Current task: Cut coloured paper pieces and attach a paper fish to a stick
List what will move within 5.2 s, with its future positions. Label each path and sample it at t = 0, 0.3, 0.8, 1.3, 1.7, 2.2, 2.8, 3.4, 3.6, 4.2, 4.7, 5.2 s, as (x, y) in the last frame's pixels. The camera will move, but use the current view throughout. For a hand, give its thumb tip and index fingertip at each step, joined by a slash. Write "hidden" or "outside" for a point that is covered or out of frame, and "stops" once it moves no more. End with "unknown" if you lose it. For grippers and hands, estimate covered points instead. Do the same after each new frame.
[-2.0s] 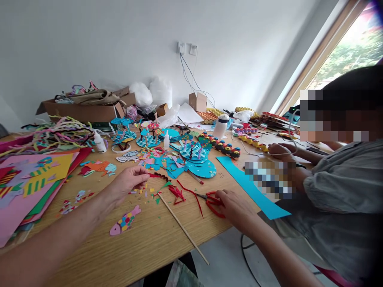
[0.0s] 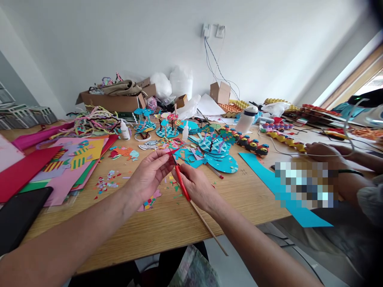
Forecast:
red-handled scissors: (181, 179) (182, 180) (183, 183) (184, 186) (184, 187) (185, 185) (184, 184) (184, 185) stops
small red paper piece: (172, 154) (173, 154) (172, 159) (169, 160) (170, 163) (169, 162) (174, 160) (174, 162) (173, 163) stops
left hand: (170, 157)/(170, 154) (171, 158)/(170, 156) (170, 161)/(170, 161) (168, 161)/(167, 162) (171, 165)/(170, 163) (170, 164)/(169, 161) (175, 162)/(174, 158) (174, 164)/(173, 162) (172, 164)/(172, 162) (171, 163)/(170, 162) (173, 165)/(172, 166) (174, 167)/(173, 167)
right hand: (176, 170)/(178, 181) (177, 171)/(178, 182) (178, 175)/(182, 187) (178, 180)/(185, 191) (176, 180)/(183, 190) (179, 177)/(184, 188) (179, 173)/(181, 184) (179, 175)/(181, 187) (180, 177)/(182, 188) (178, 179)/(185, 191) stops

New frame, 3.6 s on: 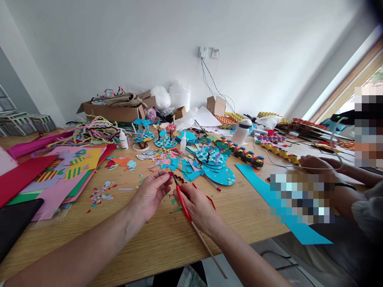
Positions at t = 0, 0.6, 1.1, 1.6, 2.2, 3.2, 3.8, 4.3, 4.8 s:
left hand: (169, 176)/(169, 174) (168, 175)/(167, 174) (170, 177)/(169, 178) (171, 179)/(170, 179) (173, 182)/(171, 180) (171, 183)/(170, 183) (171, 185)/(169, 185) (169, 182)/(168, 182) (173, 181)/(172, 181)
right hand: (177, 189)/(179, 201) (175, 192)/(182, 205) (177, 193)/(181, 205) (176, 193)/(181, 205) (176, 193)/(182, 207) (175, 197)/(182, 208) (176, 199)/(183, 209) (177, 200)/(185, 211) (176, 195)/(182, 207)

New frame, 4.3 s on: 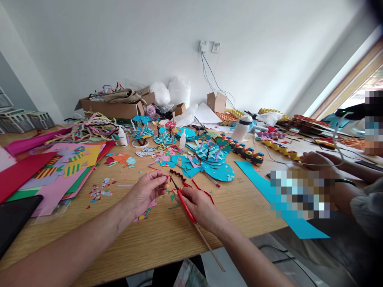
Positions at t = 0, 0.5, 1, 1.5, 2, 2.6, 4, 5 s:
red-handled scissors: (183, 200) (182, 199) (183, 199) (182, 200) (182, 200) (183, 202) (182, 201) (182, 183)
small red paper piece: (167, 176) (170, 175) (170, 176) (169, 177) (170, 179) (169, 179) (170, 178) (170, 192)
right hand: (176, 196)/(184, 206) (175, 191)/(181, 203) (176, 192)/(182, 205) (175, 194)/(183, 206) (175, 195)/(183, 207) (177, 196)/(183, 208) (177, 194)/(180, 205) (173, 191)/(177, 187)

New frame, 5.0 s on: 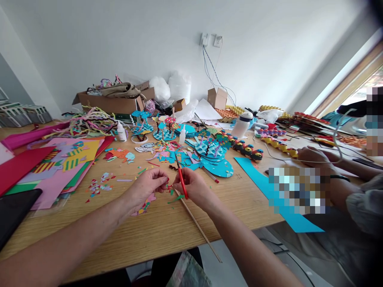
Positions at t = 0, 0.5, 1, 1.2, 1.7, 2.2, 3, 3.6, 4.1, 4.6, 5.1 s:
red-handled scissors: (181, 179) (176, 172) (178, 175) (176, 175) (180, 173) (179, 174) (178, 192) (178, 193) (179, 194) (178, 195) (223, 201)
small red paper piece: (169, 187) (167, 181) (168, 181) (168, 182) (170, 180) (169, 179) (167, 170) (167, 171) (165, 172) (163, 173) (151, 179)
left hand: (171, 178)/(168, 179) (169, 177)/(166, 181) (170, 179)/(167, 182) (172, 183)/(168, 184) (174, 179)/(171, 181) (172, 179)/(169, 181) (167, 170)/(166, 171) (167, 172)/(165, 172) (166, 173)/(166, 171) (164, 175)/(163, 175) (154, 181)/(151, 180)
right hand: (172, 186)/(176, 182) (169, 180)/(171, 175) (170, 181)/(174, 176) (170, 182)/(172, 177) (170, 178)/(176, 174) (167, 178)/(176, 174) (174, 185)/(176, 195) (173, 185)/(176, 196) (174, 186)/(177, 199) (174, 189)/(179, 200) (222, 198)/(224, 202)

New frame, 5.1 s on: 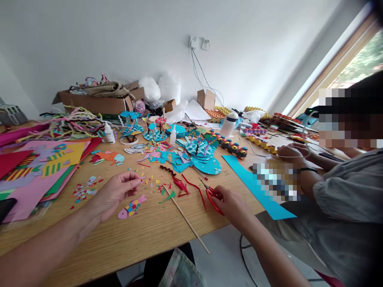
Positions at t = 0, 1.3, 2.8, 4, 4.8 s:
small red paper piece: (141, 180) (146, 191) (140, 200) (139, 200) hidden
left hand: (144, 182)/(141, 181) (147, 190)/(145, 193) (123, 211)/(125, 215) stops
right hand: (210, 195)/(213, 198) (149, 192)/(148, 195) (144, 200)/(143, 201) (142, 199)/(142, 199) (149, 187)/(147, 192)

